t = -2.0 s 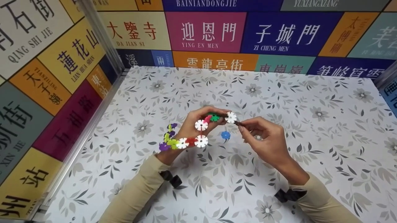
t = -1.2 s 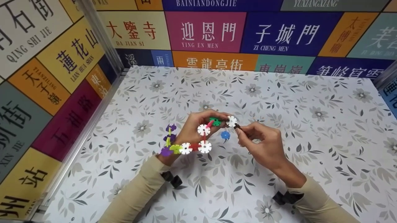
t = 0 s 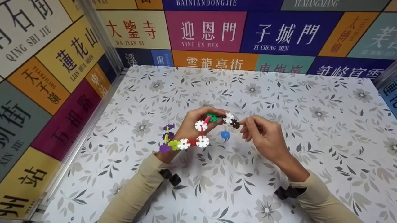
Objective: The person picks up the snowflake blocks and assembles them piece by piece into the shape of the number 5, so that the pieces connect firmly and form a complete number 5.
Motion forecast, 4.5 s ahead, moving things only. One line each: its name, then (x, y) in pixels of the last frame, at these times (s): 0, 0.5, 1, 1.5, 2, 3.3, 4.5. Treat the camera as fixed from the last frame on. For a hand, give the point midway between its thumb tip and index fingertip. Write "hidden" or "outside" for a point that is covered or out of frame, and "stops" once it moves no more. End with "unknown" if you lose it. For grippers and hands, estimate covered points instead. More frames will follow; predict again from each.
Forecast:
multicolored snowflake block chain: (201, 126) (202, 126) (202, 127) (203, 128) (202, 130) (199, 132) (196, 136)
blue snowflake block: (225, 135) (225, 135) (223, 136) (225, 139) (229, 138) (238, 133) (234, 135)
right hand: (246, 121) (233, 126) (227, 133) (227, 136) (232, 138) (245, 128) (240, 129)

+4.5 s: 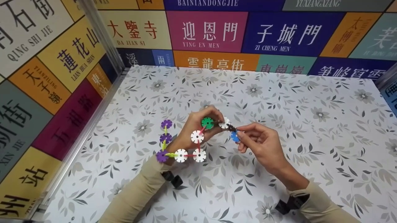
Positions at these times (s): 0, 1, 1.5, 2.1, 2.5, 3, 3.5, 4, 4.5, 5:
multicolored snowflake block chain: (197, 137) (201, 131) (203, 123) (201, 117) (200, 117) (198, 115) (196, 115) (196, 116) stops
brown snowflake block: (231, 128) (237, 124) (236, 122) (234, 124) (233, 123) (229, 121) (229, 122) (230, 124) (229, 123) (227, 121)
blue snowflake block: (235, 136) (239, 132) (237, 131) (234, 134) (234, 131) (230, 129) (229, 130) (231, 133) (230, 131) (228, 129)
left hand: (228, 122) (234, 117) (234, 113) (235, 115) (233, 113) (229, 111) (229, 112) (231, 113) (230, 113) (228, 110)
right hand: (241, 130) (244, 125) (242, 124) (240, 126) (241, 123) (234, 119) (223, 116) (226, 119) (229, 130) (232, 133)

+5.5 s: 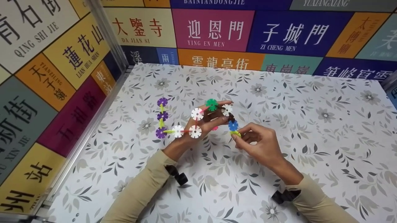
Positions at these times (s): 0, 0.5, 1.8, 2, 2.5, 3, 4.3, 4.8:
multicolored snowflake block chain: (197, 114) (197, 115) (192, 112) (193, 118) (195, 119) (195, 117) (206, 107) (227, 93)
brown snowflake block: (231, 118) (232, 118) (229, 116) (230, 115) (231, 116) (231, 116) (234, 127) (243, 124)
blue snowflake block: (233, 126) (234, 126) (230, 124) (232, 122) (233, 123) (232, 123) (229, 134) (237, 129)
lime green snowflake block: (236, 133) (238, 133) (235, 131) (237, 129) (237, 129) (236, 129) (229, 144) (233, 137)
left hand: (232, 108) (233, 109) (230, 105) (231, 106) (232, 106) (232, 106) (238, 117) (229, 107)

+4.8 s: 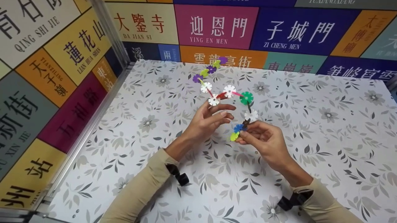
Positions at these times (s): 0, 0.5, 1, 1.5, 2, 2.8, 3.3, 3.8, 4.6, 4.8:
multicolored snowflake block chain: (230, 91) (262, 94) (265, 93) (267, 91) (265, 95) (286, 86) (267, 90) (260, 93) (264, 90) (264, 90)
brown snowflake block: (246, 123) (259, 129) (261, 129) (264, 127) (262, 130) (272, 126) (265, 130) (262, 131) (265, 125) (265, 125)
blue snowflake block: (239, 128) (250, 130) (251, 130) (254, 128) (253, 130) (262, 127) (255, 132) (253, 133) (256, 127) (256, 126)
lime green snowflake block: (234, 136) (242, 135) (243, 134) (248, 133) (248, 135) (245, 129) (247, 132) (247, 133) (247, 127) (247, 126)
left hand: (232, 105) (221, 124) (232, 122) (249, 129) (247, 132) (245, 125) (247, 126) (246, 131) (227, 123) (223, 125)
right hand: (245, 131) (254, 134) (255, 133) (258, 131) (255, 133) (263, 128) (258, 133) (256, 136) (259, 131) (259, 130)

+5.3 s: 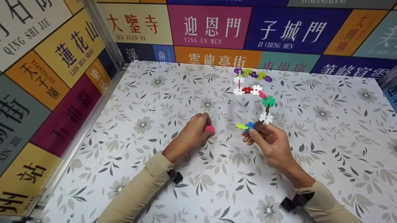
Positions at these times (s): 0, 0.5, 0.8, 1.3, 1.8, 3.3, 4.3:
multicolored snowflake block chain: (257, 90) (259, 89) (259, 88) (258, 89) (255, 90) (242, 97) hidden
brown snowflake block: (259, 125) (260, 123) (261, 124) (259, 124) (259, 125) (249, 131) hidden
blue snowflake block: (250, 126) (252, 125) (252, 125) (251, 126) (250, 127) (241, 134) hidden
lime green snowflake block: (241, 126) (243, 126) (243, 125) (242, 126) (242, 128) (233, 136) hidden
pink snowflake block: (210, 129) (216, 122) (225, 123) (232, 125) (232, 127) (224, 135) hidden
left hand: (216, 126) (225, 120) (233, 119) (239, 121) (239, 123) (228, 89) unknown
right hand: (253, 130) (255, 129) (255, 128) (254, 129) (253, 130) (245, 137) unknown

